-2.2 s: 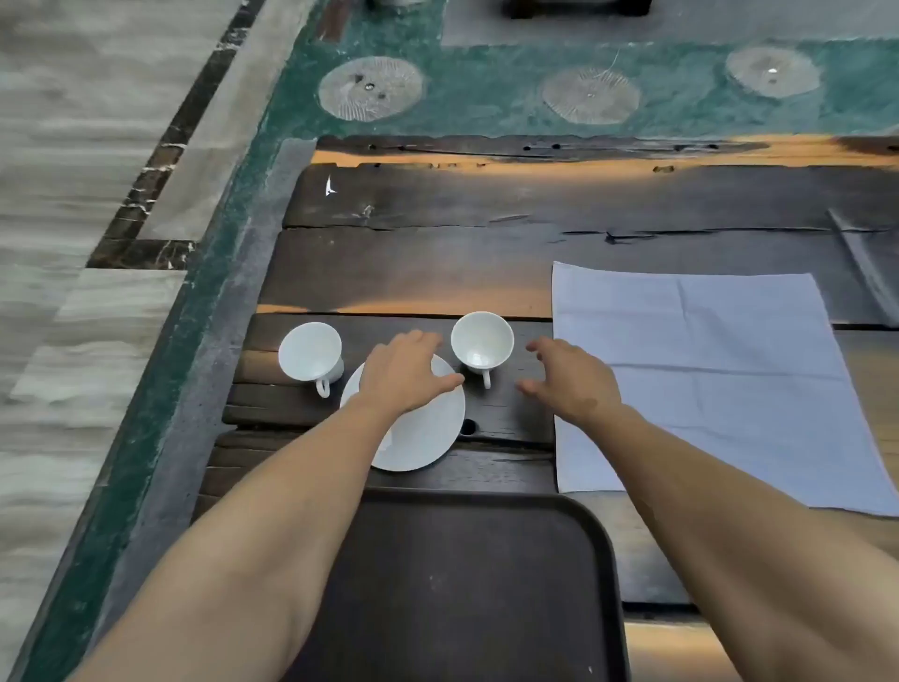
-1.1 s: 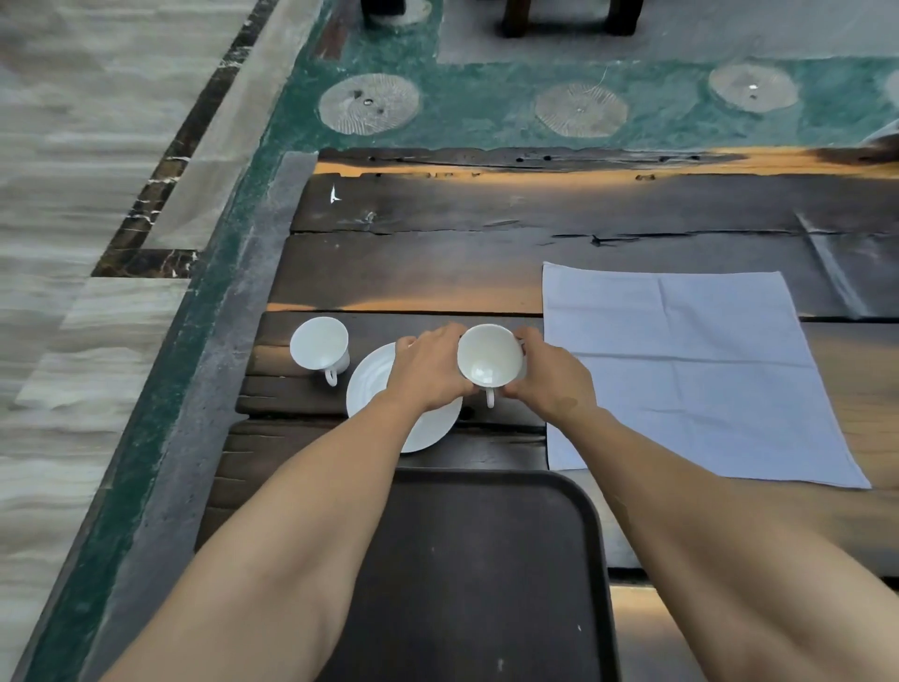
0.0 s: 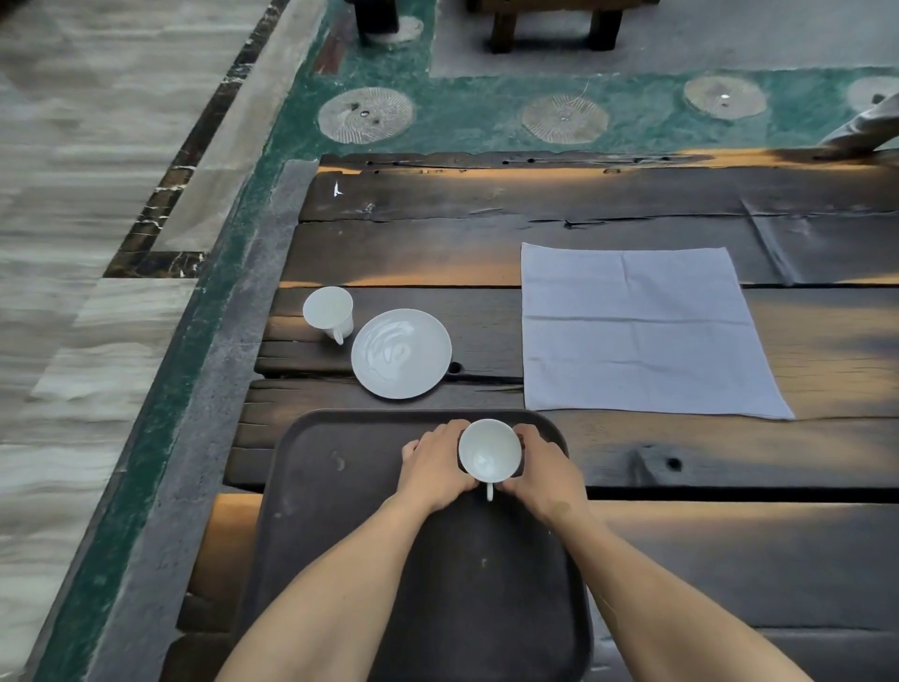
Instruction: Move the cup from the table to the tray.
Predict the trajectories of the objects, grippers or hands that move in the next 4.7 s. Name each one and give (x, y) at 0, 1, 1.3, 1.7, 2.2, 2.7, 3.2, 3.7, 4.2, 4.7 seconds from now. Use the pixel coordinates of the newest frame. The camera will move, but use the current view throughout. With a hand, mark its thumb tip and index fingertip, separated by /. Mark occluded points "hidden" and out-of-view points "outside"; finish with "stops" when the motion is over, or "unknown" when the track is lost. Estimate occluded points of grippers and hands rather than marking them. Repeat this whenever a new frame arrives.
white cup: (329, 312) (329, 312) (329, 312) (329, 312) (329, 312) (329, 312) (329, 312) (332, 311) (325, 318) (309, 356)
left hand: (482, 476)/(471, 427) (465, 499)/(448, 468) (432, 523)/(420, 507) (354, 540)/(348, 523) (290, 487)/(290, 469) (292, 414)/(292, 399) (309, 342)/(296, 307) (327, 331)/(315, 300) (319, 341)/(310, 308) (309, 381)/(304, 344)
right hand: (495, 480)/(511, 438) (507, 491)/(521, 476) (477, 528)/(492, 526) (402, 537)/(423, 535) (333, 486)/(352, 480) (344, 404)/(361, 399) (355, 330)/(363, 299) (343, 329)/(350, 293) (334, 337)/(347, 307) (313, 381)/(334, 348)

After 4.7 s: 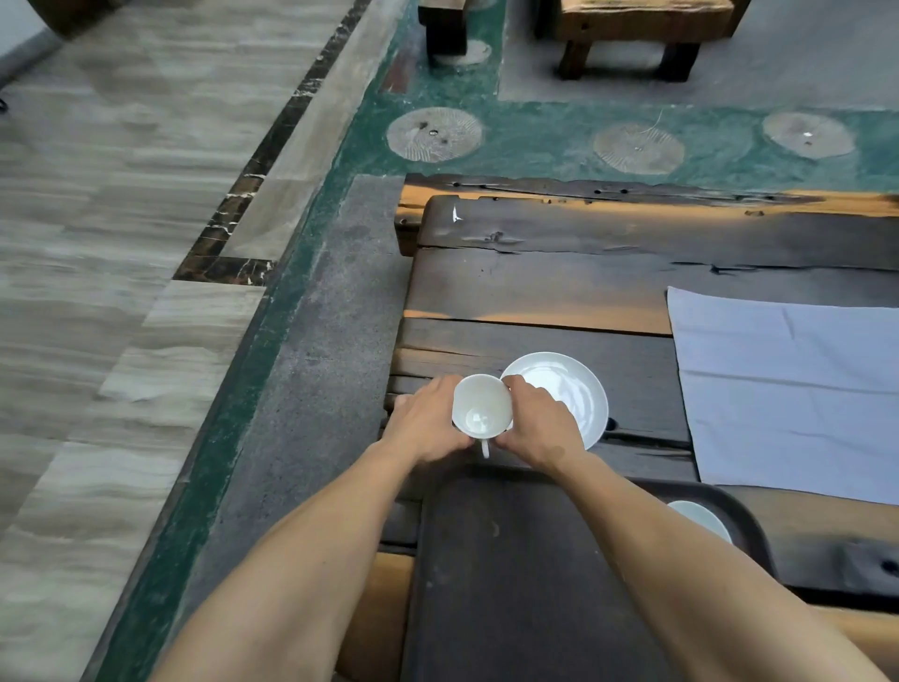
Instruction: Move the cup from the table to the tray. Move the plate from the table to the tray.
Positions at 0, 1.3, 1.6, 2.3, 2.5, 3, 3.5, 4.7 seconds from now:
white cup: (482, 408) (525, 551) stops
left hand: (483, 436)/(470, 392) (519, 584)/(507, 514) (518, 574)/(508, 504) (503, 566)/(494, 509) (503, 575)/(486, 525) (581, 613)/(556, 605) (621, 606)/(594, 595) (511, 438)/(497, 368)
right hand: (485, 436)/(503, 398) (527, 577)/(548, 533) (527, 570)/(548, 529) (545, 573)/(564, 533) (566, 583)/(577, 550) (667, 624)/(671, 613) (693, 598)/(695, 588) (603, 446)/(605, 397)

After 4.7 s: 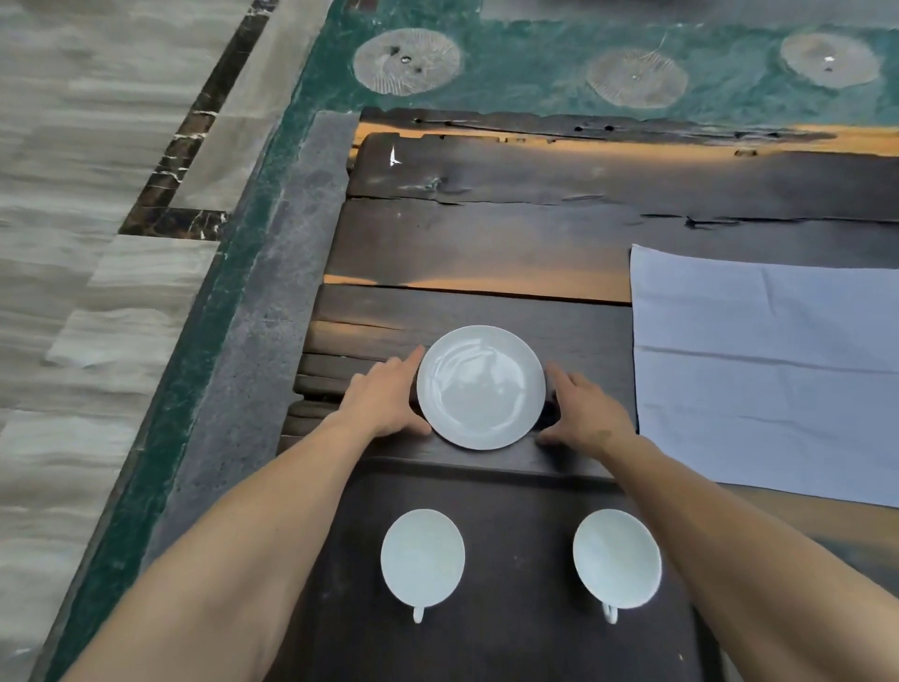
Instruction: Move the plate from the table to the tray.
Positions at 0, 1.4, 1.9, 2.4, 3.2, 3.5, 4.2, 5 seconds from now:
white plate: (480, 387) (483, 417) (466, 553) outside outside outside outside outside
left hand: (430, 428)/(421, 345) (426, 477)/(419, 378) (389, 646)/(387, 515) outside/(350, 654) outside/(333, 678) outside/(343, 646) outside/(346, 639) outside/(334, 639)
right hand: (535, 437)/(544, 379) (538, 491)/(546, 384) (537, 670)/(539, 521) outside/(512, 681) outside outside outside outside/(497, 660)

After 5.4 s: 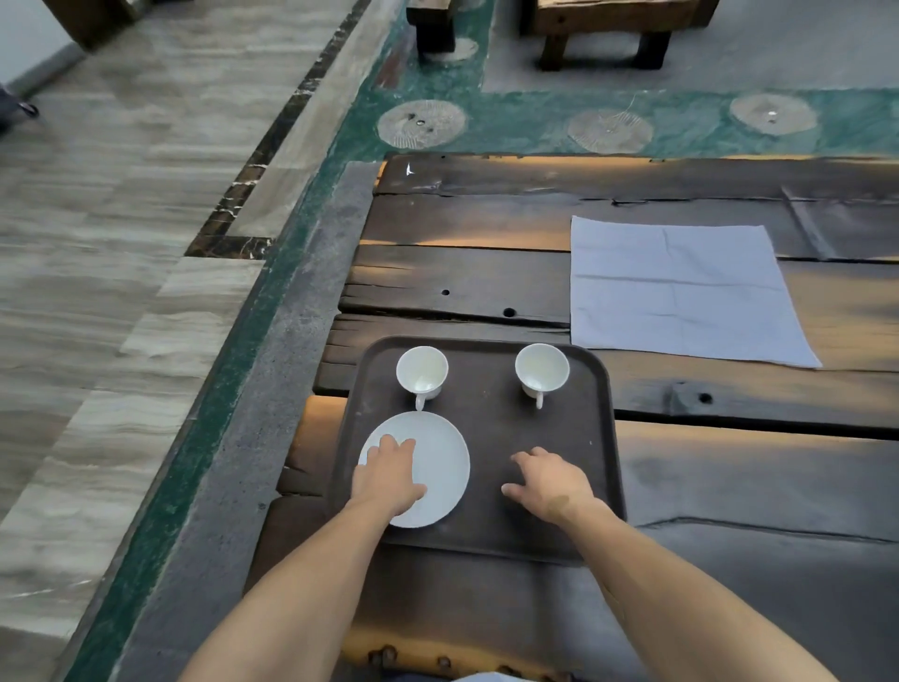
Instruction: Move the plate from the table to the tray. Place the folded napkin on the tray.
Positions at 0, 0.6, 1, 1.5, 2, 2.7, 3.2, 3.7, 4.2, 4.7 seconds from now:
white cloth napkin: (677, 285) (677, 285) (677, 285) (677, 285) (677, 285) (680, 286) (694, 298) (717, 329) (713, 333) (700, 328)
left hand: (421, 483)/(410, 440) (609, 474)/(584, 441) (645, 435)/(622, 408) (635, 368)/(620, 351) (608, 342)/(601, 328) (579, 331)/(592, 327) (584, 332)/(598, 322) (606, 353)/(611, 353) (599, 327)/(613, 328) (598, 268)/(607, 270)
right hand: (505, 483)/(516, 460) (679, 475)/(678, 464) (730, 446)/(728, 441) (726, 377)/(723, 376) (762, 359)/(754, 344) (804, 365)/(796, 359) (835, 375)/(838, 368) outside (885, 400)/(877, 387) (854, 316)/(846, 323)

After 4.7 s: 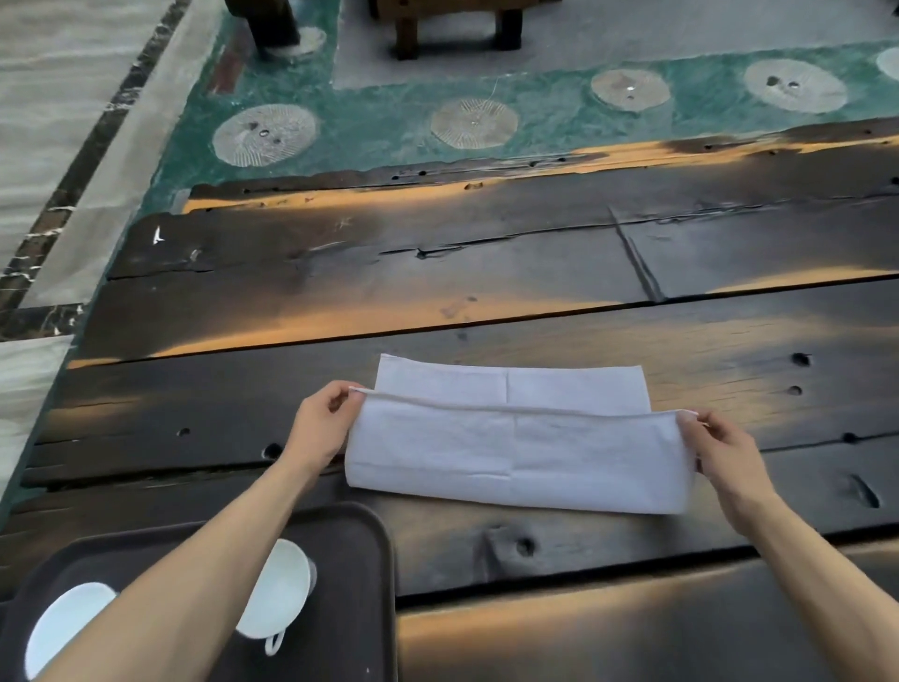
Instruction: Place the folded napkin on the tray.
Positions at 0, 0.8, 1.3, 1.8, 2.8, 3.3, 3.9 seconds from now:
white cloth napkin: (513, 439) (511, 431) (513, 431) (513, 425) (513, 425) (508, 426) (575, 425)
left hand: (359, 390)/(370, 393) (380, 352)/(377, 374) (382, 358)/(373, 376) (479, 403)/(476, 383) (423, 425)/(388, 390) (403, 411)/(384, 409) (515, 360)/(523, 343)
right hand: (679, 413)/(672, 424) (642, 366)/(647, 384) (637, 365)/(643, 377) (545, 412)/(551, 385) (603, 449)/(631, 416) (602, 448)/(631, 415) (639, 484)/(655, 446)

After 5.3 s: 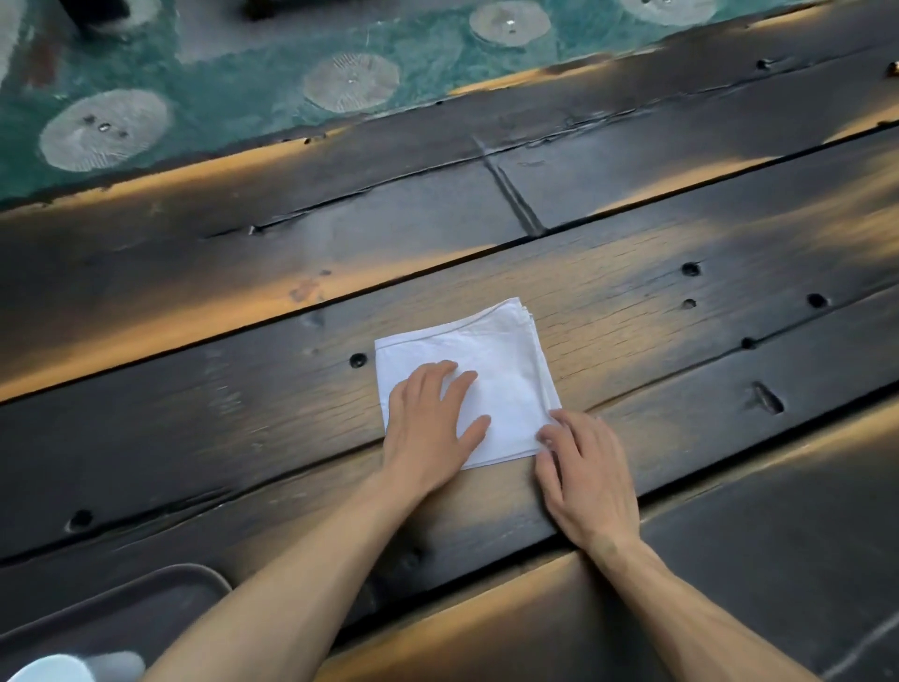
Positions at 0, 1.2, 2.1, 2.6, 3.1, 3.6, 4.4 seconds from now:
white cloth napkin: (468, 389) (469, 398) (477, 406) (474, 425) (472, 432) (474, 436) (474, 441)
left hand: (481, 413)/(469, 373) (455, 389)/(436, 342) (412, 362)/(406, 345) (393, 412)/(399, 395) (414, 466)/(406, 453) (423, 484)/(412, 466) (442, 438)/(435, 429)
right hand: (546, 450)/(545, 439) (472, 370)/(491, 323) (511, 340)/(507, 325) (556, 385)/(518, 366) (529, 450)/(504, 408) (538, 467)/(525, 450) (509, 425)/(502, 404)

